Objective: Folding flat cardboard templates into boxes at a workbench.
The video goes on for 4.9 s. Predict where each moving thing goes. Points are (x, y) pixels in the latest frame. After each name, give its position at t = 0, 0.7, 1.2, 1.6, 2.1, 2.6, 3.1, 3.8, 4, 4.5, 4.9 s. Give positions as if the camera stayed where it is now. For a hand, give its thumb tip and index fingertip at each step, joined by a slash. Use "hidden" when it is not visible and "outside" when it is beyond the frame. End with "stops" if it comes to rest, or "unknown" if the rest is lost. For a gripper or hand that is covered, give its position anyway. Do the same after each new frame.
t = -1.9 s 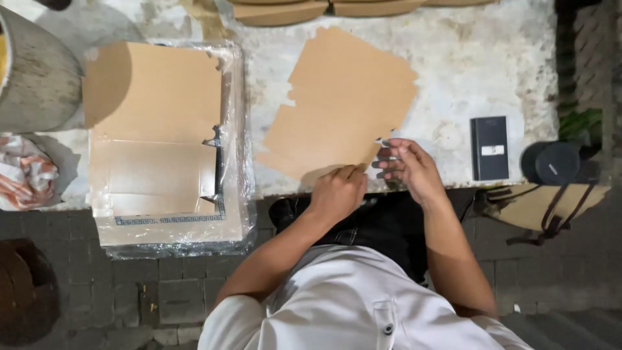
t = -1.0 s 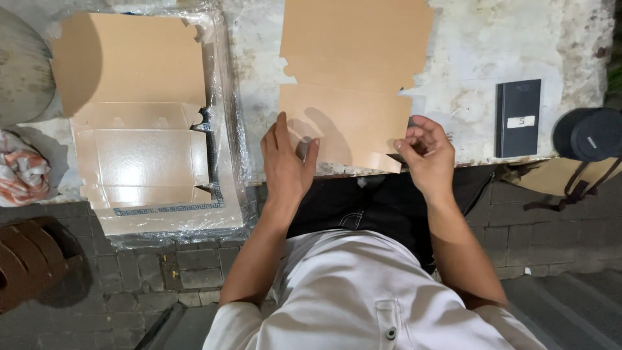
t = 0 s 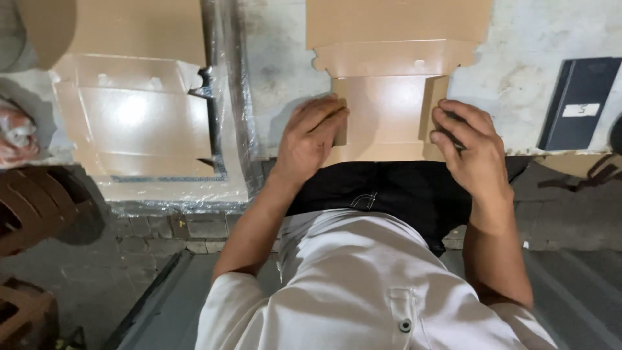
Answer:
brown cardboard box template: (391, 53) (395, 43) (387, 67) (393, 77) (400, 83) (405, 89) (419, 86) (434, 79) (433, 81) (447, 99) (447, 94)
left hand: (340, 116)/(347, 112) (348, 117)/(350, 85) (409, 170)/(413, 155) (400, 185)/(401, 172) (383, 164)/(378, 168) (370, 167)/(362, 176) (381, 169)/(367, 180) (357, 150)/(353, 138) (358, 150)/(354, 137) (358, 147)/(350, 136) (357, 146)/(365, 139)
right hand: (435, 132)/(437, 113) (422, 133)/(428, 85) (432, 143)/(454, 131) (416, 157)/(417, 157) (411, 162)/(411, 163) (400, 167)/(404, 170) (426, 159)/(430, 162) (412, 169)/(444, 161) (408, 161)/(434, 148) (434, 178)/(456, 166) (438, 167)/(447, 165)

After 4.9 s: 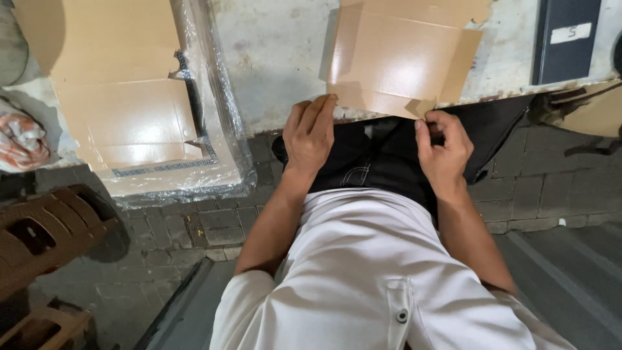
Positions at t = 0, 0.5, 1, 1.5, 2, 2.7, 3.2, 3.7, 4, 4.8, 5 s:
brown cardboard box template: (408, 29) (402, 14) outside outside outside outside outside outside outside outside outside
left hand: (332, 105)/(336, 93) (333, 94)/(339, 88) (337, 95)/(337, 84) (355, 67)/(342, 66) (368, 53)/(377, 50) (352, 55)/(331, 7) (340, 61)/(328, 32) (365, 68)/(353, 44) (337, 2)/outside (365, 27)/(345, 6) (370, 32)/(346, 11)
right hand: (422, 119)/(431, 115) (418, 108)/(419, 100) (414, 107)/(424, 98) (431, 74)/(429, 78) (428, 58)/(418, 47) (429, 70)/(460, 38) (453, 82)/(479, 54) (425, 80)/(431, 60) (481, 19)/outside (417, 47)/outside (415, 49)/outside

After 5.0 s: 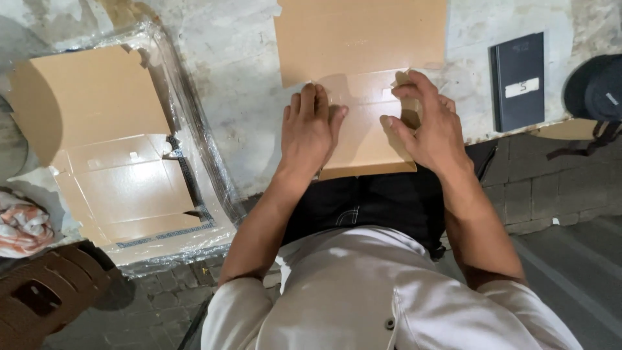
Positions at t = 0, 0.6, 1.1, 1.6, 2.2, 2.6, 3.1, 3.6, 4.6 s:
brown cardboard box template: (360, 78) (357, 95) (374, 119) (364, 130) (359, 125) (357, 118) (364, 147) stops
left hand: (346, 108)/(323, 88) (278, 71)/(266, 62) (326, 115)/(304, 99) (305, 123)/(293, 102) (328, 105)/(335, 90) (327, 112)/(336, 75) (336, 140)/(341, 114) (326, 113)/(290, 84) (322, 117)/(286, 93)
right hand: (389, 120)/(410, 74) (448, 69)/(478, 41) (438, 129)/(471, 101) (409, 127)/(424, 104) (397, 106)/(393, 89) (398, 108)/(401, 74) (434, 91)/(461, 65) (409, 109)/(442, 75) (406, 81)/(392, 65)

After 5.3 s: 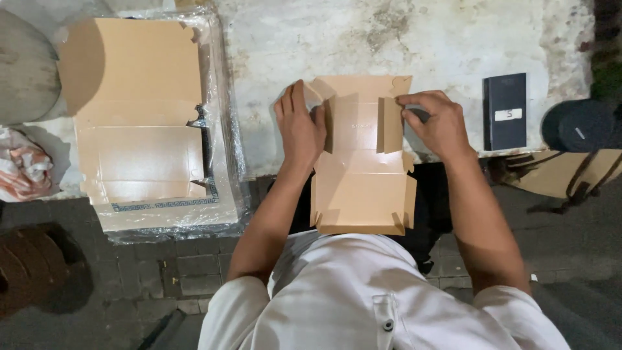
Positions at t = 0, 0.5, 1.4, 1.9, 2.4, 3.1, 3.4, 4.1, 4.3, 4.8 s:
brown cardboard box template: (362, 154) (360, 157) (359, 150) (363, 154) (361, 148) (384, 74) (378, 68) stops
left hand: (319, 106)/(299, 82) (323, 105)/(300, 80) (334, 93)/(339, 86) (329, 94)/(338, 85) (322, 109)/(335, 88) (358, 168)/(365, 139) (329, 128)/(334, 111) (343, 120)/(337, 120) (352, 109)/(337, 115) (349, 102)/(340, 103)
right hand: (405, 112)/(401, 101) (401, 122)/(398, 81) (397, 119)/(403, 102) (408, 122)/(405, 102) (429, 132)/(444, 103) (393, 164)/(398, 142) (398, 146)/(403, 116) (407, 132)/(417, 121) (408, 113)/(417, 115) (411, 105)/(429, 106)

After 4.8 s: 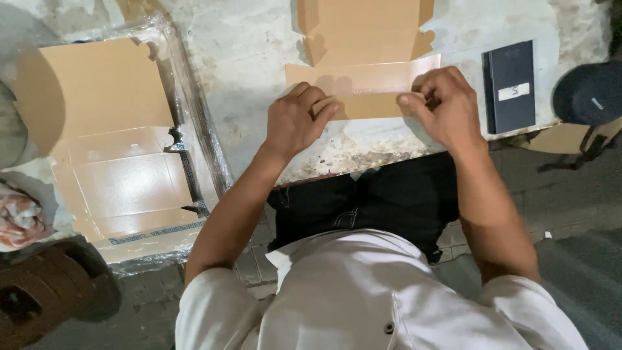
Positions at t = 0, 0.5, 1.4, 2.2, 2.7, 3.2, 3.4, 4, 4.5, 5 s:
brown cardboard box template: (363, 58) (354, 107) (359, 84) (349, 108) (332, 90) (323, 89) (318, 92) (343, 134) (347, 137) (353, 140)
left hand: (333, 105)/(324, 106) (328, 181)/(321, 182) (292, 70)/(311, 57) (294, 171)/(295, 182) (372, 190)/(367, 180) (355, 186)/(342, 168) (313, 174)/(316, 170) (315, 185)/(308, 189) (317, 181)/(325, 186) (318, 182)/(325, 184)
right hand: (403, 97)/(423, 96) (406, 134)/(386, 117) (386, 125)/(418, 98) (432, 121)/(424, 114) (391, 142)/(401, 124) (359, 150)/(358, 145) (342, 160)/(344, 155) (357, 152)/(355, 148) (350, 157)/(345, 159) (352, 160)/(351, 160)

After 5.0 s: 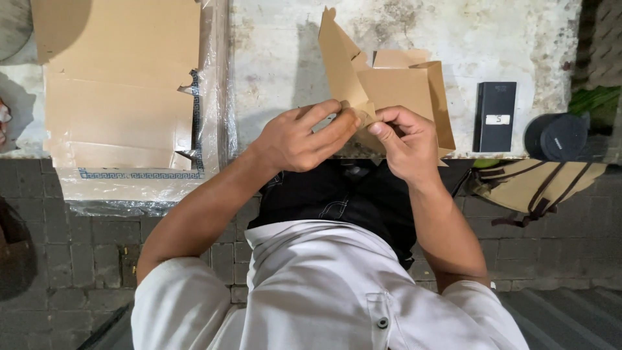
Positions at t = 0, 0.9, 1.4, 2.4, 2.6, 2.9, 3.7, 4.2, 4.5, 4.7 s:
brown cardboard box template: (384, 93) (394, 88) (384, 87) (400, 119) (395, 120) (353, 103) (320, 73) (318, 110) (323, 116) (324, 116)
left hand: (349, 119)/(355, 122) (360, 117)/(364, 125) (361, 125)/(362, 127) (332, 138)/(338, 110) (326, 127)/(341, 106) (280, 44)/outside (370, 124)/(378, 119) (374, 111)/(378, 109) (377, 121)/(382, 123) (375, 125)/(380, 127)
right hand: (372, 121)/(370, 123) (373, 125)/(380, 111) (371, 128)/(381, 104) (366, 157)/(377, 109) (428, 78)/(461, 32) (424, 59)/(433, 43) (376, 114)/(379, 113) (372, 131)/(376, 101) (386, 119)/(388, 114) (394, 120)/(413, 111)

